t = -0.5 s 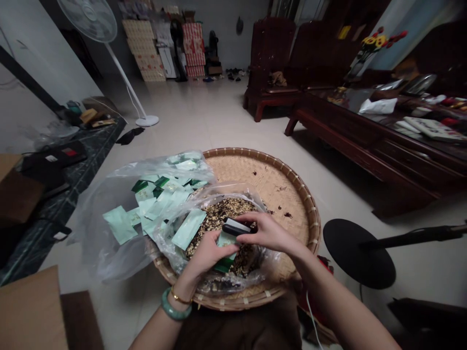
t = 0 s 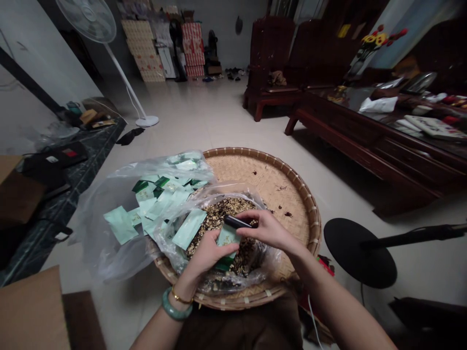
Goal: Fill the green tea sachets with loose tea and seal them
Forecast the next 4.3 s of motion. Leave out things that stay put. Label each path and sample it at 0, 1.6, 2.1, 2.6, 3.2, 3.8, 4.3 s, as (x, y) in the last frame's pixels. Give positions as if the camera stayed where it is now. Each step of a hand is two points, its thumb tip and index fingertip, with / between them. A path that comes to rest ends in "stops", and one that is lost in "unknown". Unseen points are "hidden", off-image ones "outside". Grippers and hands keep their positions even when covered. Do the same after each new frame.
black handheld heat sealer: (239, 223) hidden hidden (272, 239) stops
stack of green tea sachets: (189, 228) (189, 228) (194, 216) (211, 233) (209, 231) (207, 225) (196, 228)
left hand: (240, 247)/(233, 243) (147, 210)/(139, 201) (189, 225)/(192, 224) (205, 231)/(206, 231) (201, 229)/(202, 225) (194, 230)/(198, 228) (218, 255)/(224, 235)
right hand: (239, 231)/(235, 219) (237, 217)/(231, 219) (235, 222)/(229, 223) (222, 225)/(216, 208) (218, 225)/(214, 227) (207, 235)/(207, 236) (230, 244)/(220, 254)

